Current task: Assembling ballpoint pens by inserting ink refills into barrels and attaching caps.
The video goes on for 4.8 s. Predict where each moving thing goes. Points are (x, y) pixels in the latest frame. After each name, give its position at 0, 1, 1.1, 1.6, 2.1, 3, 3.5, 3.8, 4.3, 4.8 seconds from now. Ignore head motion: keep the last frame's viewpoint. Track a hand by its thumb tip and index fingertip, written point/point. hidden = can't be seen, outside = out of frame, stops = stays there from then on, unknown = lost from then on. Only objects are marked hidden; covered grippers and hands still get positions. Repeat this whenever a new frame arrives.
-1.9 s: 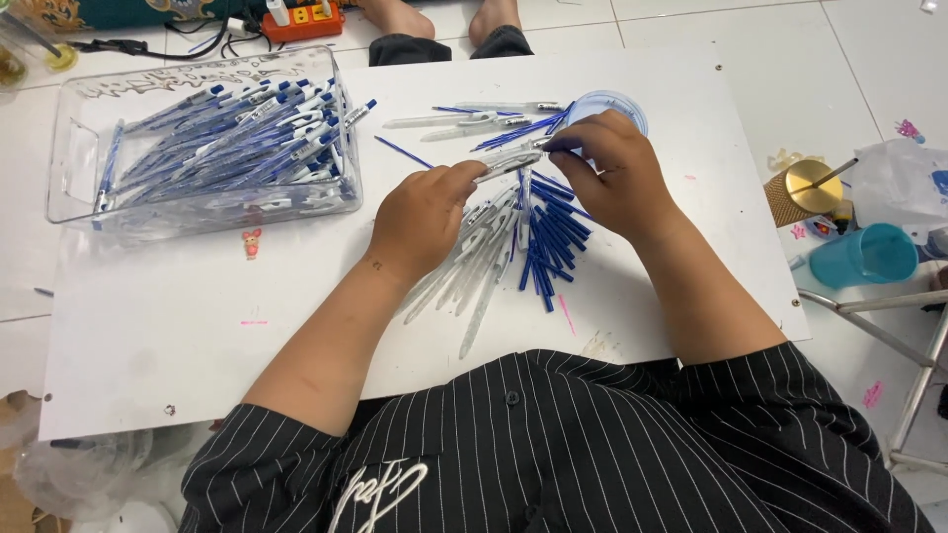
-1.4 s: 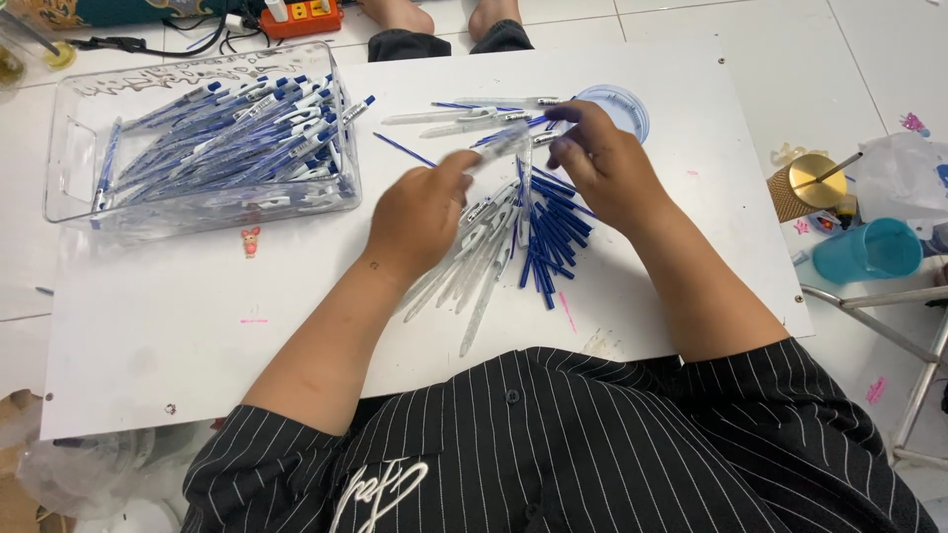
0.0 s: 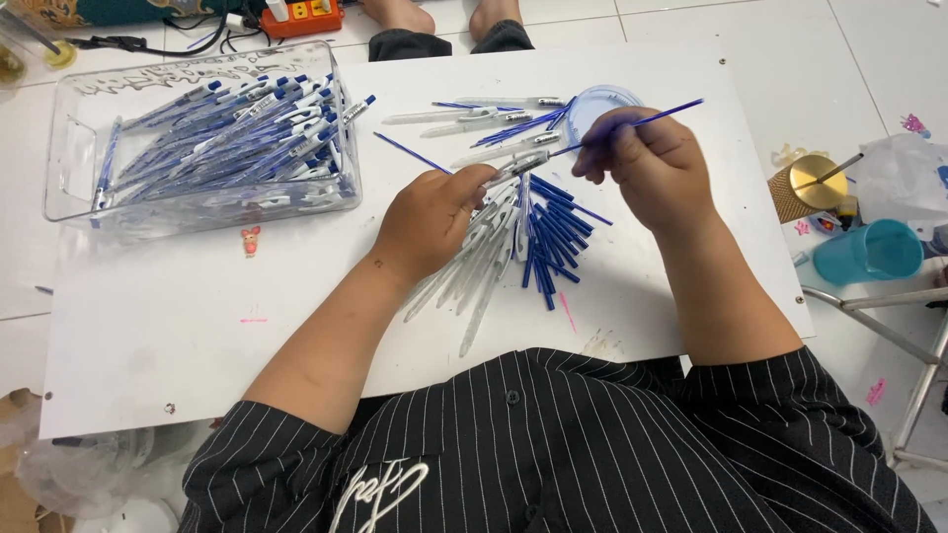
clear pen barrel with white clip: (501, 175) (490, 160) (493, 162) (501, 179) (500, 174) (499, 180) (347, 92) hidden hidden hidden
clear pen barrel with white clip: hidden hidden hidden hidden hidden hidden (409, 232) (409, 232) (436, 214) (467, 200)
dark blue pen plunger cap: hidden (584, 128) (574, 136) (562, 165) (557, 159) (553, 167) (397, 77) hidden hidden hidden
left hand: (470, 190)/(492, 178) (464, 186)/(478, 168) (464, 187)/(480, 170) (471, 188)/(489, 173) (471, 187)/(488, 174) (478, 192)/(491, 178) (304, 114)/(319, 90) (257, 105)/(225, 58) (407, 219)/(419, 230) (458, 209)/(458, 207)
right hand: (613, 128)/(589, 133) (607, 129)/(597, 123) (599, 134)/(591, 129) (563, 165)/(569, 147) (574, 154)/(568, 148) (567, 157)/(557, 153) (633, 110)/(616, 77) (649, 101)/(653, 58) (625, 121)/(619, 115) (620, 105)/(611, 105)

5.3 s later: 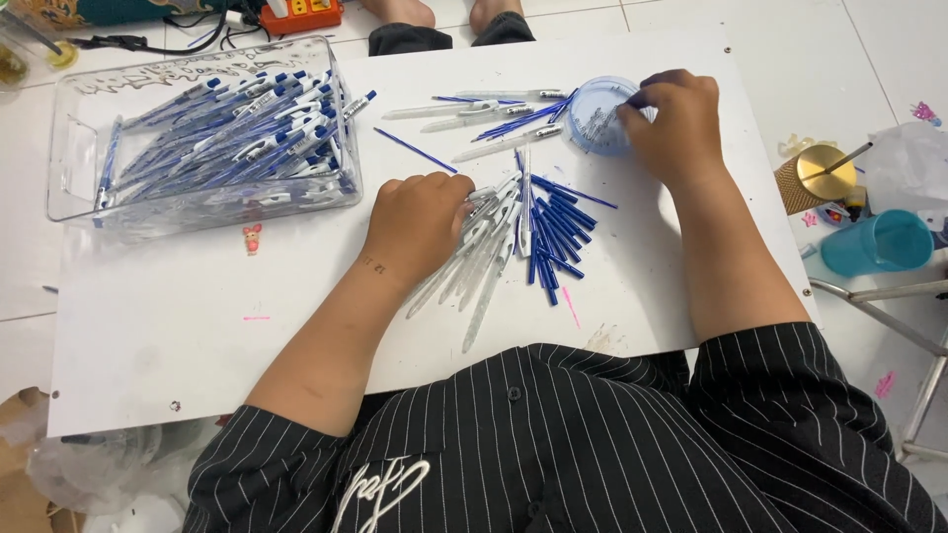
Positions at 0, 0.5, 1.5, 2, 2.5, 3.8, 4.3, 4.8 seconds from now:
clear pen barrel with white clip: (471, 195) (474, 197) (477, 197) (477, 198) (478, 198) (486, 183) (480, 168) (480, 175)
left hand: (462, 208)/(459, 206) (461, 208)/(464, 209) (464, 209)/(461, 215) (467, 213)/(463, 216) (466, 213)/(463, 216) (467, 191)/(488, 176) (460, 181)/(478, 165) (475, 189)/(475, 171)
right hand: (624, 109)/(625, 103) (624, 108)/(615, 87) (651, 79)/(642, 79) (612, 117)/(613, 109) (641, 83)/(637, 79) (543, 168)/(533, 158) (535, 172)/(528, 155) (535, 174)/(525, 158)

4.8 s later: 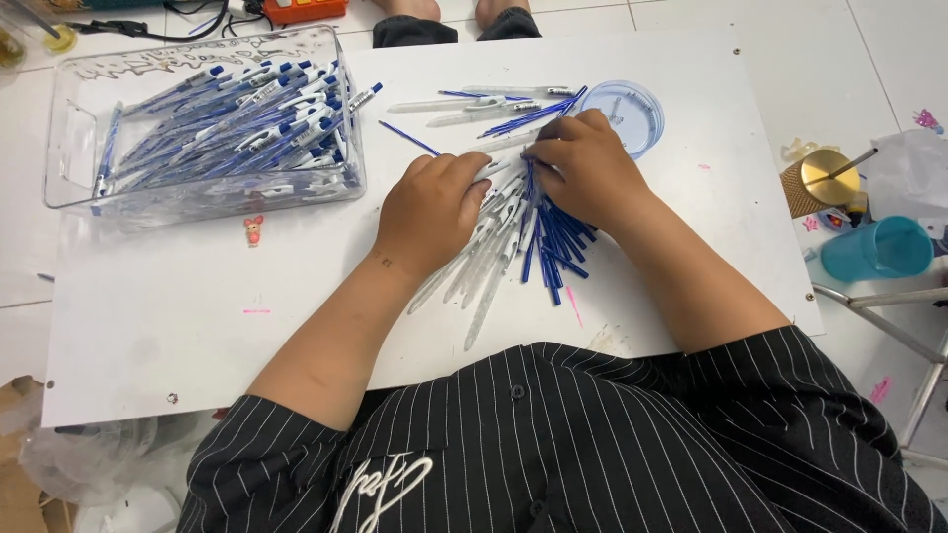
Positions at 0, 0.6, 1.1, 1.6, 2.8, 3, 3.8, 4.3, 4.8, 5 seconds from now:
thin blue ink refill: hidden (547, 172) (600, 133) (579, 144) hidden hidden hidden hidden hidden hidden
dark blue pen plunger cap: hidden hidden hidden hidden hidden hidden (562, 154) (552, 167) stops
left hand: (482, 184)/(482, 166) (470, 180)/(482, 158) (500, 185)/(503, 167) (499, 188)/(497, 175) (489, 186)/(483, 165) (486, 191)/(482, 172) (492, 185)/(493, 157) (494, 191)/(496, 162) (488, 193)/(495, 159) (490, 193)/(503, 146)
right hand: (541, 170)/(532, 154) (580, 136)/(558, 144) (535, 170)/(534, 157) (527, 171)/(522, 156) (614, 216)/(603, 174) (617, 221)/(605, 189) (578, 153)/(568, 138) (559, 163)/(551, 149) (567, 151)/(554, 127) (549, 170)/(565, 124)

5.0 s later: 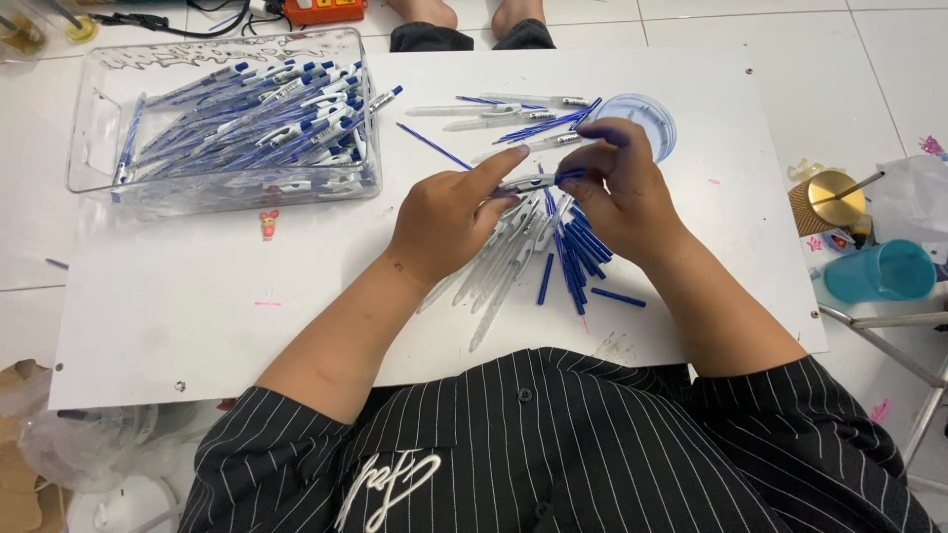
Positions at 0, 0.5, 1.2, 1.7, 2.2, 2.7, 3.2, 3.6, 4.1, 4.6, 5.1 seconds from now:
clear pen barrel with white clip: (514, 185) (514, 184) (417, 98) hidden hidden hidden hidden hidden hidden hidden hidden
clear pen barrel with white clip: hidden hidden hidden hidden (488, 204) (498, 176) (499, 161) (518, 170) (519, 186) (503, 157) (508, 163)
dark blue pen plunger cap: (566, 176) (557, 179) (455, 90) hidden hidden hidden hidden hidden hidden hidden hidden
left hand: (505, 200)/(521, 154) (501, 192)/(507, 170) (390, 101)/(404, 85) (482, 175)/(482, 165) (477, 210)/(458, 225) (476, 190)/(478, 189) (475, 186)/(487, 177) (480, 185)/(507, 170) (491, 192)/(519, 178) (482, 172)/(485, 168) (492, 176)/(494, 177)
right hand: (564, 180)/(583, 136) (565, 172)/(561, 172) (609, 128)/(600, 104) (635, 119)/(634, 111) (620, 139)/(625, 136) (621, 149)/(624, 145) (631, 123)/(635, 118) (589, 153)/(577, 148) (571, 170)/(560, 155) (606, 204)/(603, 187) (626, 167)/(603, 148)

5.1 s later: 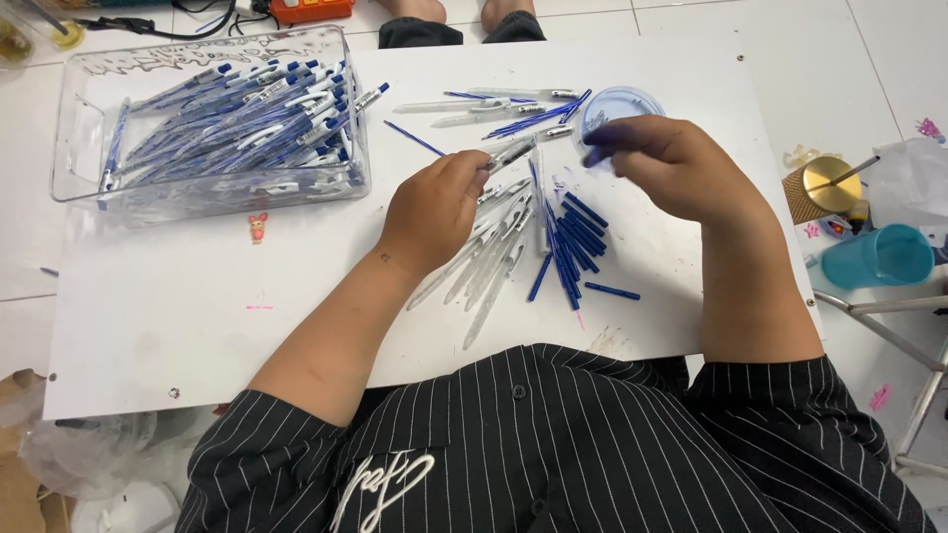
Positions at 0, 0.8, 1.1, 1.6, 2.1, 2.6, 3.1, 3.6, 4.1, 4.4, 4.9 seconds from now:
clear pen barrel with white clip: (496, 157) (512, 181) (502, 165) (503, 167) (510, 179) (519, 187) (513, 175) (512, 176) hidden hidden hidden
clear pen barrel with white clip: hidden hidden hidden hidden hidden hidden hidden hidden (448, 219) (458, 210) (473, 198)
thin blue ink refill: (578, 173) (596, 154) hidden hidden hidden hidden hidden hidden hidden hidden hidden
dark blue pen plunger cap: (587, 209) (587, 209) (582, 199) (571, 157) (568, 168) (562, 176) (561, 166) (561, 165) hidden hidden hidden
left hand: (481, 171)/(483, 171) (491, 183)/(502, 184) (483, 176)/(490, 175) (486, 177)/(492, 172) (491, 184)/(501, 179) (505, 197)/(508, 187) (496, 186)/(498, 175) (494, 186)/(497, 177) (248, 95)/(227, 47) (471, 185)/(462, 174) (466, 208)/(456, 203)
right hand: (615, 158)/(592, 139) (579, 171)/(567, 151) (599, 213)/(598, 190) (579, 153)/(574, 145) (565, 171)/(564, 152) (553, 174)/(546, 163) (578, 151)/(555, 153) (568, 160)/(555, 160) (672, 108)/(669, 58) (629, 110)/(626, 104) (622, 136)/(623, 136)

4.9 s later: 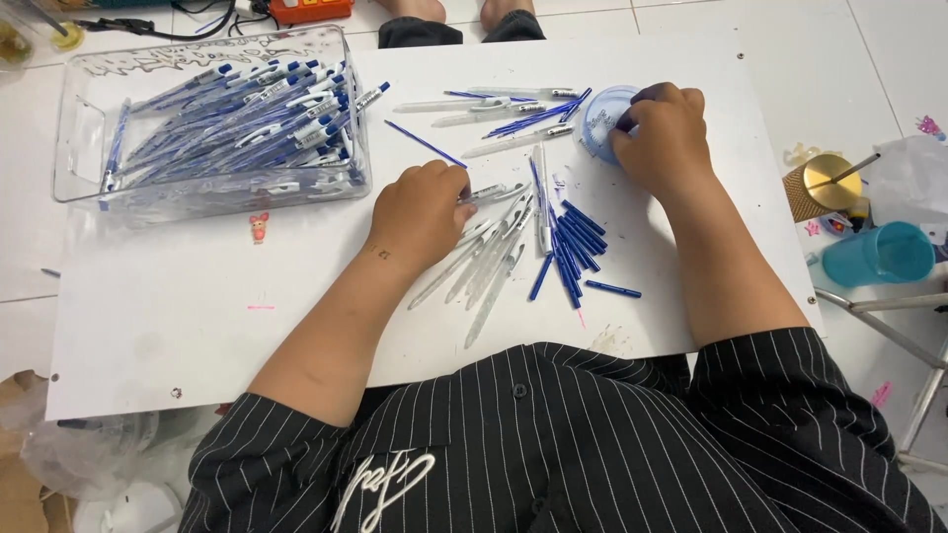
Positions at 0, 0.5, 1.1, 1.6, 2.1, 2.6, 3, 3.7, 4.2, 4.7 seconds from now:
clear pen barrel with white clip: (474, 197) (490, 174) (489, 179) (501, 192) (506, 195) (472, 139) (483, 161) (486, 167) (482, 160) (472, 153)
thin blue ink refill: hidden hidden hidden hidden hidden hidden hidden (518, 130) (531, 127) (560, 126)
left hand: (467, 207)/(457, 202) (485, 186)/(481, 181) (480, 190)/(479, 176) (495, 200)/(500, 185) (497, 201)/(503, 188) (450, 167)/(469, 135) (485, 174)/(483, 161) (488, 181)/(484, 165) (483, 178)/(489, 145) (442, 184)/(476, 143)
right hand: (623, 135)/(624, 135) (639, 93)/(631, 72) (603, 180)/(590, 157) (582, 184)/(570, 162) (557, 193)/(545, 175) (585, 126)/(554, 102) (555, 142)/(541, 134) (581, 138)/(550, 130) (571, 140)/(569, 131) (624, 110)/(612, 104)

